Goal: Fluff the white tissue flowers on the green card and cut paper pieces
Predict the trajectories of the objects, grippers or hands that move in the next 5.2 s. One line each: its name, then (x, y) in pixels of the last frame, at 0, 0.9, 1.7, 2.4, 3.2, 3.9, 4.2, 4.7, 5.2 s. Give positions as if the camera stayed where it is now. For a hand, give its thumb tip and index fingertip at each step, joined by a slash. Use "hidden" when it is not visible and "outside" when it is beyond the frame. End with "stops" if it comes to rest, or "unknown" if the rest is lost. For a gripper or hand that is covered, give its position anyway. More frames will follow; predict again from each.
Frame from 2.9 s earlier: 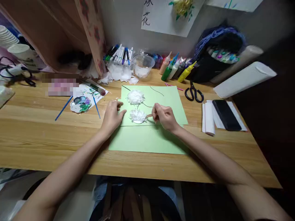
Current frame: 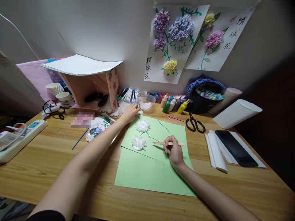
wooden craft stick: (167, 144) (163, 143) (166, 151) (154, 154) (152, 151) (143, 140) (149, 141) (150, 145) (150, 142)
small white tissue piece: (140, 112) (141, 111) (144, 158) (134, 143) hidden hidden hidden (137, 150) (137, 148)
left hand: (137, 114)/(138, 112) (141, 105)/(141, 106) (141, 156)/(142, 157) (129, 139)/(130, 140) (124, 140)/(125, 136) stops
right hand: (172, 135)/(167, 146) (167, 135)/(162, 144) (169, 143)/(164, 156) (151, 151)/(151, 159) (152, 146)/(150, 156) (138, 132)/(144, 144) (147, 133)/(148, 145) (148, 137)/(148, 150) (148, 133)/(148, 145)

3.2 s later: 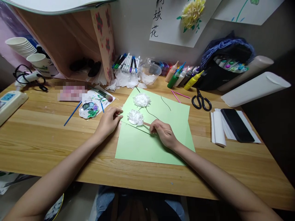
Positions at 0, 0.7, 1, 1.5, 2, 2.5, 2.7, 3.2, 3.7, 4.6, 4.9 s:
wooden craft stick: (154, 128) (145, 116) (153, 118) (153, 121) (154, 118) (150, 119) (149, 117) (153, 118) (156, 121) stops
left hand: (122, 116)/(123, 112) (122, 115)/(123, 113) (122, 115)/(123, 113) (122, 115)/(123, 113) (122, 116)/(123, 114) (121, 116)/(123, 114) (121, 116)/(123, 114) (134, 125)/(139, 121) (139, 119)/(140, 119) (125, 113)/(125, 111) (126, 114)/(125, 112)
right hand: (155, 123)/(152, 133) (139, 108)/(146, 120) (150, 108)/(150, 121) (151, 113)/(150, 126) (152, 108)/(151, 122) (148, 110)/(148, 124) (143, 109)/(146, 122) (151, 108)/(150, 120) (156, 113)/(152, 124) (158, 111)/(153, 124) (160, 111)/(154, 124)

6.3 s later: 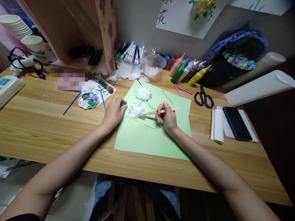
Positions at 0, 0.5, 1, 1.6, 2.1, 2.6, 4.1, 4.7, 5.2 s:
wooden craft stick: (161, 112) (167, 112) (177, 115) (181, 116) (184, 116) (185, 116) (181, 120) (182, 119) (167, 137)
green card with white tissue flowers: (157, 104) (157, 106) (161, 110) (162, 108) (162, 108) (162, 108) (162, 113) (159, 108) (161, 108)
small white tissue piece: (142, 116) (153, 113) (164, 116) (164, 114) (161, 117) (161, 117) (164, 127) (159, 123) (154, 127)
left hand: (126, 106)/(126, 105) (124, 104)/(124, 101) (131, 113)/(128, 115) (147, 134)/(150, 130) (149, 134)/(154, 124) (153, 137)/(153, 123) (151, 135)/(154, 119) (148, 121)/(150, 114) (148, 121)/(150, 113)
right hand: (164, 101)/(159, 114) (172, 101)/(173, 114) (186, 101)/(185, 117) (192, 105)/(186, 119) (190, 105)/(183, 120) (191, 105)/(183, 120) (190, 103)/(186, 119) (190, 104)/(181, 122) (156, 134)/(162, 138)

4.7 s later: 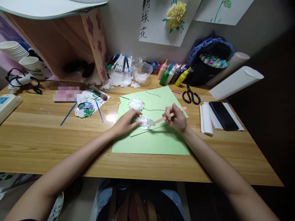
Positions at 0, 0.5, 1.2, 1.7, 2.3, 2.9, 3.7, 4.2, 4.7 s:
wooden craft stick: (169, 116) (159, 134) (155, 116) (158, 127) (166, 116) (161, 109) (152, 101) stops
small white tissue piece: (151, 123) (146, 126) (143, 125) (143, 127) (132, 116) (133, 61) hidden hidden hidden
clear plastic bag of white clay: hidden hidden hidden hidden hidden hidden (105, 83) (104, 85) (99, 96)
left hand: (141, 122)/(142, 116) (141, 122)/(142, 115) (139, 130)/(141, 129) (140, 127)/(141, 128) (133, 114)/(132, 113) (134, 65)/(139, 63) (90, 98)/(94, 95) (92, 100)/(96, 96) (103, 94)/(109, 96)
right hand: (174, 103)/(169, 120) (148, 132)/(155, 136) (147, 107)/(148, 121) (156, 120)/(155, 132) (172, 103)/(166, 117) (168, 100)/(164, 107) (114, 84)/(111, 83) (107, 87)/(105, 84) (103, 88)/(111, 86)

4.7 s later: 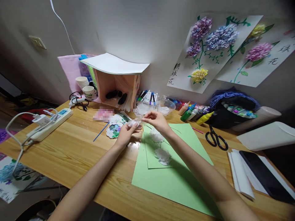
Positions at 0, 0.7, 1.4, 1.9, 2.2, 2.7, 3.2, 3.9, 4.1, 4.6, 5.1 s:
clear plastic bag of white clay: (135, 124) (142, 132) (136, 128) (141, 151) stops
small bit of white clay: hidden hidden (172, 122) (180, 158) (182, 159) (179, 160) (177, 160) (176, 161) (176, 161) (177, 161) hidden
left hand: (139, 123)/(139, 124) (148, 132)/(147, 131) (140, 128)/(138, 130) (149, 144)/(148, 136) (176, 164)/(176, 154) (171, 155)/(172, 151) (153, 144)/(157, 140) (152, 150)/(152, 151) (153, 150)/(153, 151) (174, 168)/(170, 165) (173, 171)/(169, 159)
right hand: (141, 119)/(146, 117) (150, 134)/(152, 127) (171, 123)/(171, 119) (180, 158)/(180, 155) (180, 157)/(180, 157) (177, 160)/(176, 160) (175, 161)/(171, 162) stops

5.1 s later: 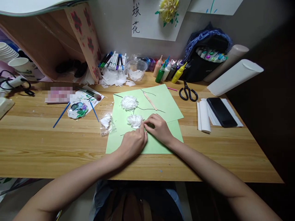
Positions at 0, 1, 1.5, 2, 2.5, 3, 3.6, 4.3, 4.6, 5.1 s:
small bit of white clay: hidden hidden (164, 117) (164, 117) (164, 117) (164, 117) (161, 114) (161, 112) (135, 133) hidden
left hand: (145, 133)/(142, 124) (123, 111)/(123, 116) (124, 119)/(120, 120) (124, 119)/(121, 119) (124, 119)/(121, 120) (124, 119)/(121, 120) (124, 119)/(121, 120) (135, 126)/(137, 119) (135, 124)/(136, 118) (135, 123)/(136, 118)
right hand: (145, 123)/(144, 126) (167, 115)/(156, 113) (149, 134)/(144, 126) (151, 132)/(144, 126) (150, 131)/(144, 125) (150, 132)/(143, 127) (161, 119)/(158, 116) (164, 112)/(164, 113) (140, 133)/(138, 134) (136, 127)/(136, 129)

